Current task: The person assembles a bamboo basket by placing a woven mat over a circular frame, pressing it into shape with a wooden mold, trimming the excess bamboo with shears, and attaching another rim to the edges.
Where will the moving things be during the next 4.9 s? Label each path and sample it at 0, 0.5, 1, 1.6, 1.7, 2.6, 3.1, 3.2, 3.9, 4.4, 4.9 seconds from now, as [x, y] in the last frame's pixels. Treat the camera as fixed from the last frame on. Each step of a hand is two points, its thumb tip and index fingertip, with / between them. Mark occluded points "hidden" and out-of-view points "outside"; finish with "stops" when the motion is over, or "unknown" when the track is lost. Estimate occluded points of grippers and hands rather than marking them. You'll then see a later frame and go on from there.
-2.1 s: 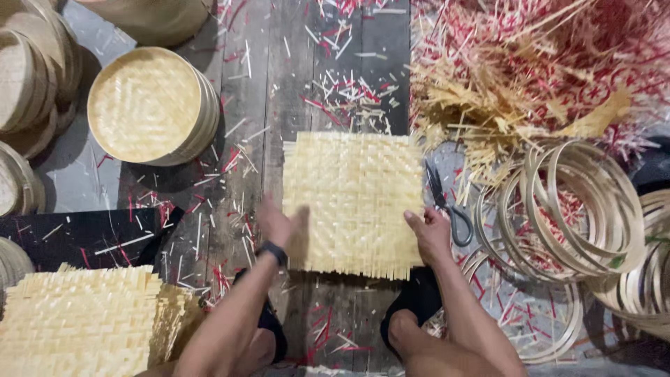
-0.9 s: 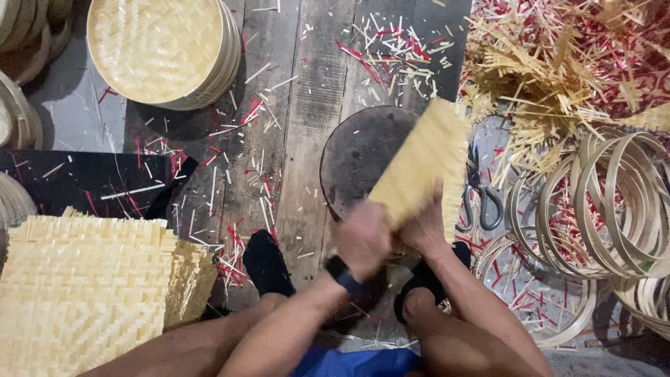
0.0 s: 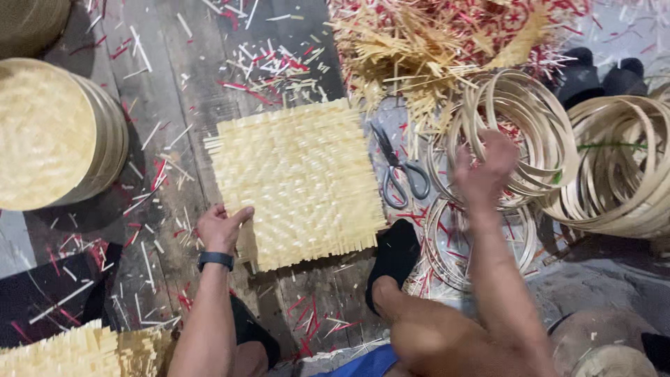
thin bamboo rim hoop: hidden [569, 112] [399, 166] [360, 222] [364, 229] [338, 265] [356, 261] [337, 232] [321, 179] [331, 221] [294, 165]
left hand: [250, 210]/[237, 209] [247, 209]/[202, 197] [233, 117]/[261, 119] [193, 185]/[223, 203] [187, 184]/[205, 222] [216, 190]/[239, 204] [265, 196]/[272, 231] [207, 185]/[231, 205] [171, 172]/[193, 200] [187, 184]/[206, 207] [173, 185]/[197, 194]
right hand: [462, 150]/[482, 132] [528, 173]/[531, 173] [461, 289]/[449, 272] [530, 143]/[472, 151] [516, 144]/[468, 163] [367, 268]/[410, 187] [316, 187]/[377, 174] [409, 130]/[398, 129] [457, 124]/[451, 162] [414, 160]/[397, 141] [400, 161]/[391, 141]

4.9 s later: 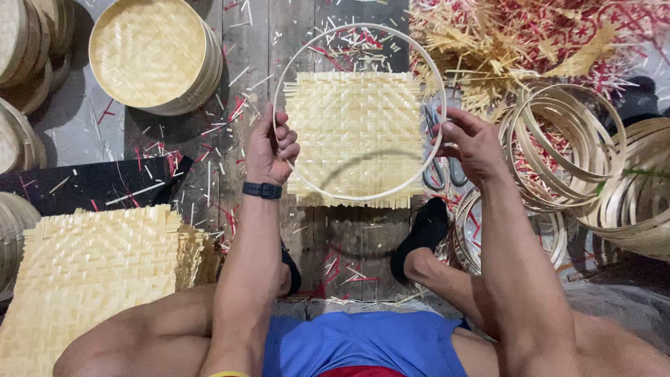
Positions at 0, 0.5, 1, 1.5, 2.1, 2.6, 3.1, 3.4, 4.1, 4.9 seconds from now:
thin bamboo rim hoop: [360, 112] [354, 128] [355, 120] [356, 130] [354, 133] [351, 125] [356, 117] [353, 108] [353, 112] [351, 127]
left hand: [266, 106]/[280, 120] [297, 145]/[293, 140] [300, 147]/[296, 144] [300, 151]/[295, 150] [300, 154]/[295, 152] [303, 151]/[291, 144] [349, 98]/[349, 101] [348, 104]/[348, 106] [349, 107]/[341, 119] [347, 115]/[341, 124]
right hand: [445, 125]/[440, 112] [412, 142]/[415, 131] [410, 145]/[415, 142] [409, 148]/[415, 143] [409, 151]/[414, 147] [384, 161]/[399, 129] [350, 206]/[339, 175] [352, 145]/[352, 130] [390, 101]/[400, 104] [377, 98]/[383, 92]

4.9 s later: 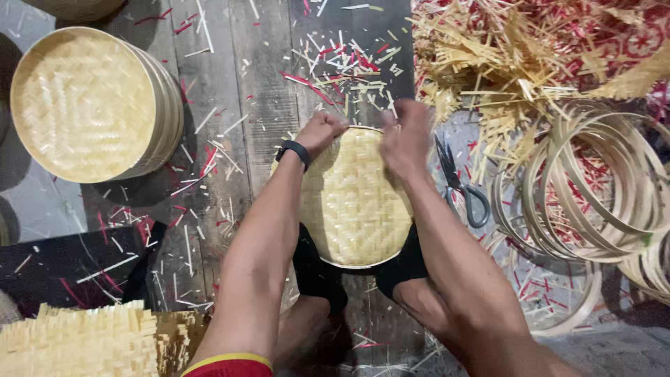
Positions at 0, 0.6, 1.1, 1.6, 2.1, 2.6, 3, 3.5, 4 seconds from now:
woven bamboo mat: [354, 197] [351, 204] [346, 253] [346, 253] [361, 227] [374, 237] [375, 250] [385, 258] [377, 241]
thin bamboo rim hoop: [354, 197] [352, 204] [346, 253] [346, 253] [361, 228] [374, 237] [375, 250] [385, 258] [377, 244]
round wooden mold: hidden hidden hidden hidden hidden [367, 211] [365, 219] [369, 229] [362, 220]
left hand: [348, 123]/[342, 134] [290, 152]/[293, 165] [277, 162]/[276, 165] [253, 179]/[253, 179] [268, 183]/[287, 179] [281, 189]/[297, 186] [364, 221]/[322, 208] [358, 236]/[343, 202] [358, 216]/[353, 181]
right hand: [389, 121]/[397, 110] [297, 140]/[328, 143] [473, 197]/[496, 178] [468, 253]/[474, 240] [425, 191]/[431, 192] [440, 204]/[427, 197] [368, 215]/[355, 174] [382, 235]/[373, 202] [457, 217]/[480, 200]

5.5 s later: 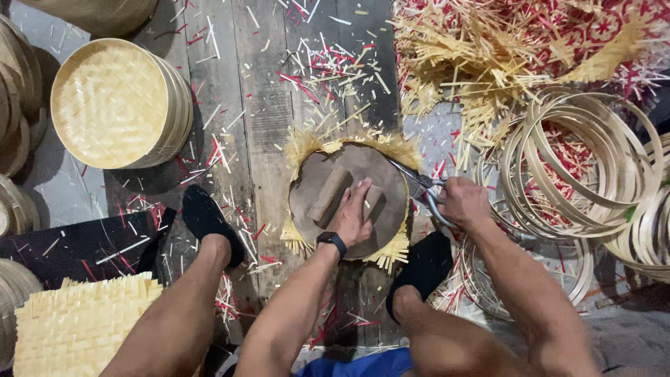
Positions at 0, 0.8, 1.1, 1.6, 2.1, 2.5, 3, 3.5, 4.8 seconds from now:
woven bamboo mat: [349, 199] [344, 209] [345, 208] [343, 211] [344, 212] [340, 215] [341, 215] [340, 214] [334, 214]
thin bamboo rim hoop: [349, 200] [344, 209] [345, 208] [343, 211] [344, 212] [340, 215] [341, 215] [340, 214] [334, 214]
round wooden mold: [349, 200] [343, 209] [344, 208] [343, 211] [344, 212] [339, 216] [341, 215] [340, 215] [334, 214]
dark metal shears: [424, 184] [400, 180] [407, 177] [406, 180] [401, 176] [409, 180] [409, 182] [405, 182] [380, 172]
left hand: [366, 223]/[366, 181] [353, 235]/[370, 197] [351, 237]/[370, 207] [344, 245]/[366, 224] [342, 248]/[363, 234] [353, 235]/[333, 202] [371, 225]/[333, 183] [363, 238]/[342, 187] [338, 247]/[359, 209]
right hand: [434, 197]/[449, 190] [414, 185]/[424, 179] [418, 191]/[430, 173] [420, 185]/[426, 175] [417, 189]/[420, 180] [433, 195]/[437, 176] [425, 200]/[432, 184] [420, 199]/[419, 177] [397, 183]/[407, 164]

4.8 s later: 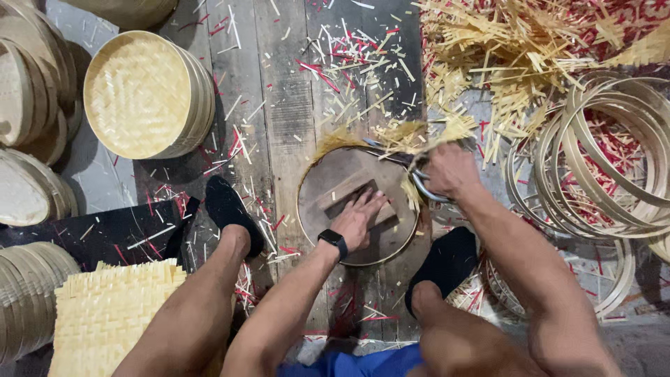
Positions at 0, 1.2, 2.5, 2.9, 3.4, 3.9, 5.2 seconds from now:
thin bamboo rim hoop: [358, 204] [362, 206] [362, 208] [365, 207] [367, 207] [364, 209] [374, 215]
round wooden mold: [358, 204] [362, 206] [362, 208] [365, 207] [367, 207] [364, 209] [374, 215]
dark metal shears: [408, 161] [433, 176] [432, 180] [422, 173] [427, 168] [551, 80] [481, 165]
left hand: [362, 238]/[385, 199] [368, 242]/[388, 224] [397, 204]/[343, 188] [403, 213]/[350, 184] [402, 228]/[363, 182] [400, 232]/[361, 183] [381, 146]/[377, 139]
right hand: [426, 173]/[438, 153] [452, 194]/[467, 172] [448, 198]/[463, 178] [441, 178]/[455, 170] [450, 181]/[455, 176] [527, 92]/[527, 106] [426, 208]/[439, 206]

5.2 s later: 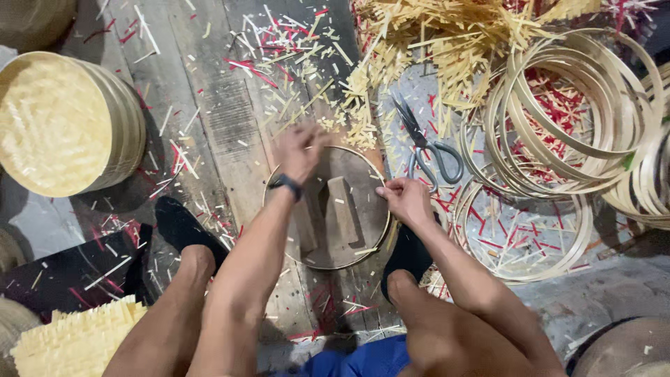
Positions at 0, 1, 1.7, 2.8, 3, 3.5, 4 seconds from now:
woven bamboo mat: hidden hidden hidden [313, 160] [333, 158] [298, 162] [265, 160]
thin bamboo rim hoop: [328, 207] [328, 200] [330, 174] [316, 163] [336, 161] [298, 162] [265, 160]
round wooden mold: [328, 207] [328, 200] [330, 174] [328, 171] [343, 171] [390, 215] [362, 178]
left hand: [323, 136]/[319, 129] [275, 216]/[270, 220] [324, 230]/[323, 227] [281, 210]/[262, 201] [293, 204]/[289, 175] [238, 160]/[252, 153] [160, 153]/[184, 160]
right hand: [378, 193]/[391, 189] [376, 196]/[388, 196] [387, 190]/[392, 190] [326, 169]/[344, 149] [342, 176]/[348, 156] [458, 234]/[418, 189] [409, 184]/[378, 186]

